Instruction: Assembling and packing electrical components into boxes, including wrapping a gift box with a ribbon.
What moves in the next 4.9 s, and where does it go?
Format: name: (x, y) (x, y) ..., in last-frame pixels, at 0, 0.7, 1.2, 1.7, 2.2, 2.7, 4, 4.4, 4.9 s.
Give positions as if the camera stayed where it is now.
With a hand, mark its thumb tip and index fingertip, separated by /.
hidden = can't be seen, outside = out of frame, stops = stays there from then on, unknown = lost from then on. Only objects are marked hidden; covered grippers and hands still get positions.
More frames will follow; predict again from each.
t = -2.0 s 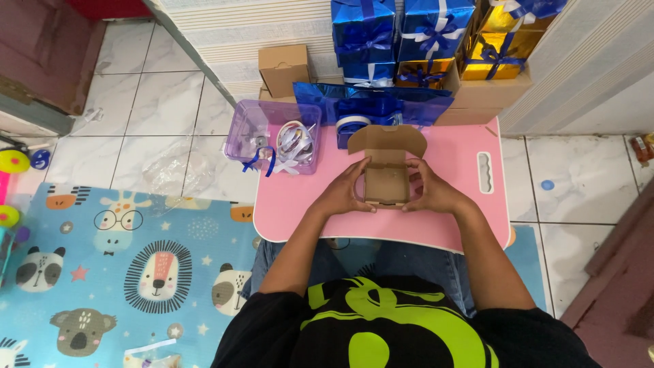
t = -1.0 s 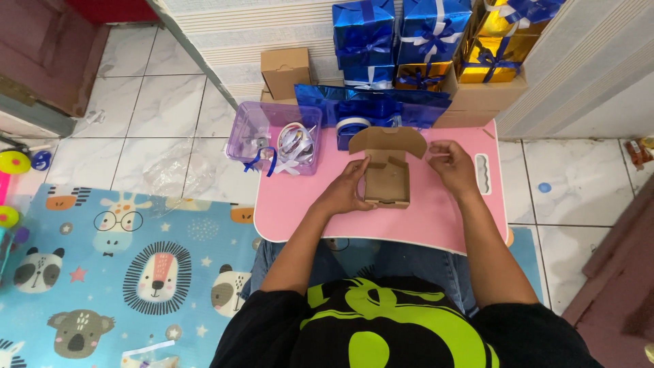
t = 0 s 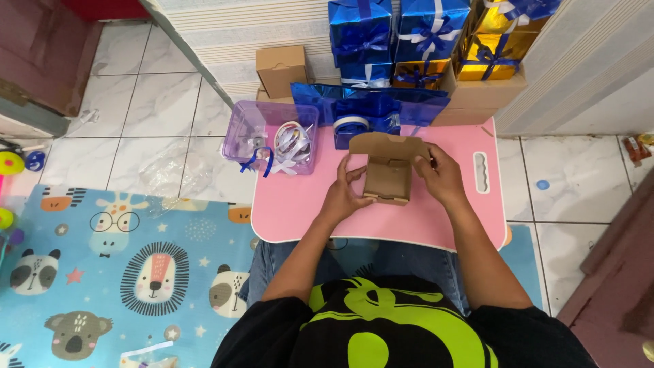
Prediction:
small brown cardboard box: (388, 174) (390, 173) (389, 174) (389, 171) (389, 175) (385, 172) (363, 176) stops
tape roll tangled with white ribbon: (291, 140) (291, 140) (291, 140) (291, 140) (291, 140) (291, 140) (278, 142) (276, 123) (264, 105)
left hand: (372, 203)/(349, 156) (374, 204)/(371, 164) (373, 203)/(367, 164) (372, 202)/(367, 164) (370, 200)/(363, 160) (367, 198)/(364, 161) (338, 162)/(340, 157) (341, 164)/(344, 160) (342, 164)/(346, 160)
right hand: (417, 161)/(416, 149) (406, 167)/(413, 152) (403, 175)/(412, 153) (404, 172)/(414, 152) (404, 182)/(410, 155) (399, 185)/(422, 141) (296, 143)/(272, 140) (282, 118)/(273, 115) (268, 119)/(260, 100)

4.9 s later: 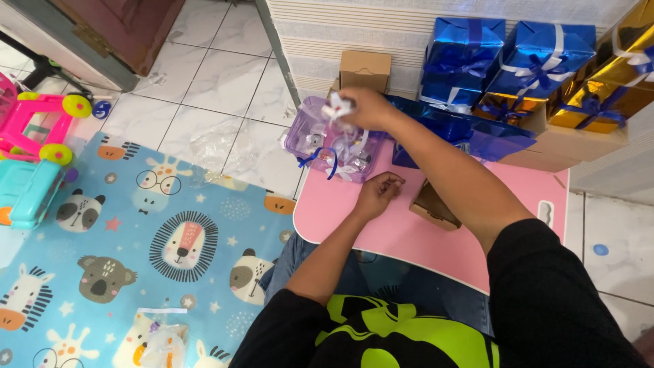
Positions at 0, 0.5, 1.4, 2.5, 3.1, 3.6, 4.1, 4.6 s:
small square clear packet: hidden hidden hidden hidden hidden hidden (363, 129) (400, 137)
long clear packet with yellow and purple part: hidden hidden (380, 133) (404, 195) (402, 192) (401, 189) (404, 186) hidden
tape roll tangled with white ribbon: (338, 110) (330, 141) stops
left hand: (399, 185)/(403, 182) (399, 187)/(401, 183) (392, 182)/(396, 168) (397, 185)/(398, 183) (394, 187)/(397, 184) (395, 186)/(396, 185) (398, 186)/(398, 182) (385, 172)/(400, 185)
right hand: (339, 126)/(335, 104) (364, 165)/(362, 149) (387, 133)/(375, 126) (378, 162)/(377, 161) (355, 160)/(347, 156) (360, 154)/(354, 148) (367, 143)/(360, 130) (410, 145)/(410, 134)

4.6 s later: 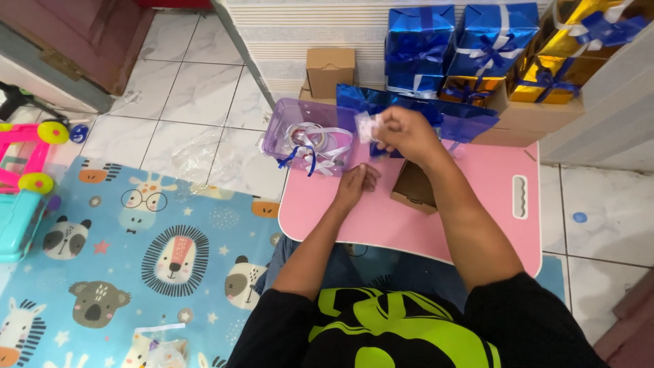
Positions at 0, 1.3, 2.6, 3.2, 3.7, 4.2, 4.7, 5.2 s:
small square clear packet: (367, 127) (418, 162) (423, 169) (449, 178) (420, 195) (414, 192) stops
left hand: (361, 163)/(377, 174) (395, 168)/(399, 150) (413, 174)/(404, 149) (378, 164)/(382, 156) (392, 194)/(395, 171) (401, 198)/(397, 185) (402, 199)/(399, 188) (403, 199)/(401, 190)
right hand: (378, 133)/(377, 123) (429, 166)/(430, 160) (432, 173)/(433, 163) (456, 182)/(462, 174) (423, 199)/(428, 197) (423, 196)/(420, 193) (424, 196)/(420, 197) (414, 191)/(418, 187)

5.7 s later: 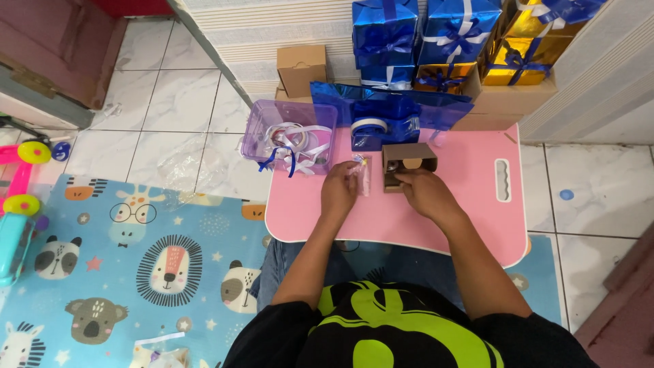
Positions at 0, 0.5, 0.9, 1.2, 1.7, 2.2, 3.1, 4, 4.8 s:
long clear packet with yellow and purple part: (361, 174) (364, 177) (369, 175) (380, 172) (391, 175) (422, 165) (412, 172) (406, 173) (401, 176)
left hand: (355, 178)/(357, 167) (364, 170)/(358, 158) (362, 176)/(354, 157) (371, 175)/(362, 154) (366, 168)/(367, 163) (384, 171)/(387, 153) (389, 166)/(393, 146) stops
right hand: (406, 186)/(397, 177) (406, 189)/(396, 180) (397, 185)/(399, 165) (402, 185)/(407, 163) (412, 177)/(420, 161) (455, 168)/(456, 160) (429, 179)/(427, 173) (417, 179)/(419, 175) (402, 192)/(414, 179)

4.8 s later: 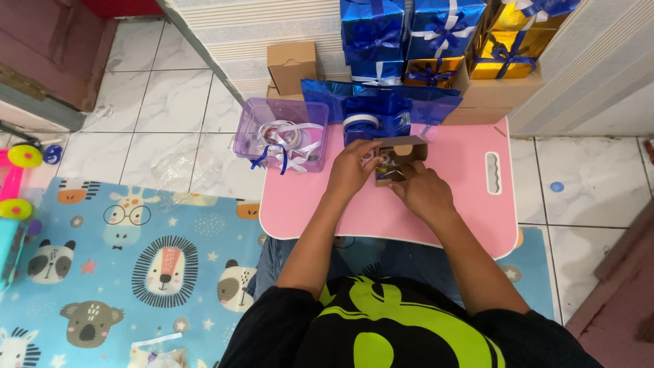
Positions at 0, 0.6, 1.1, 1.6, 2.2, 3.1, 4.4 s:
left hand: (380, 160)/(383, 143) (381, 161)/(383, 143) (380, 162)/(382, 144) (378, 162)/(381, 144) (374, 172)/(366, 143) (377, 175)/(374, 155) (376, 178)/(383, 162)
right hand: (394, 186)/(405, 173) (404, 190)/(408, 176) (404, 188)/(408, 178) (398, 186)/(396, 176) (420, 174)/(426, 141) (422, 177)/(416, 148) (403, 181)/(401, 174)

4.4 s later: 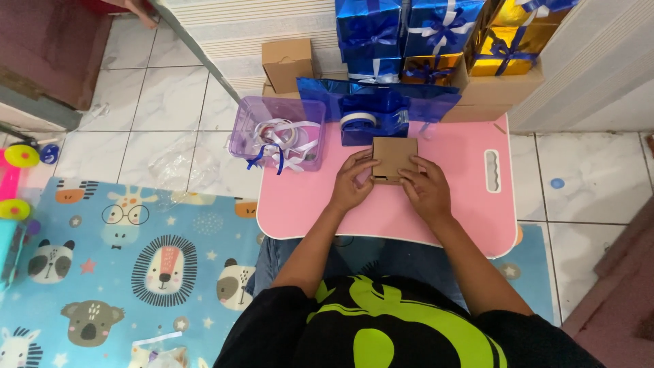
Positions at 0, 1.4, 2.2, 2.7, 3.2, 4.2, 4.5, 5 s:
small brown cardboard box: (394, 160) (394, 161) (395, 160) (396, 165) (396, 170) (379, 160) stops
left hand: (374, 176)/(381, 160) (376, 178)/(381, 163) (377, 180)/(370, 151) (369, 184)/(370, 152) (371, 178)/(373, 153) (374, 187)/(378, 163) (376, 177)/(376, 157) (357, 104)/(359, 99)
right hand: (401, 180)/(398, 173) (402, 182)/(397, 178) (407, 175)/(424, 147) (410, 183)/(425, 150) (417, 177)/(422, 155) (438, 109)/(436, 113) (433, 119)/(434, 124) (433, 121)/(436, 124)

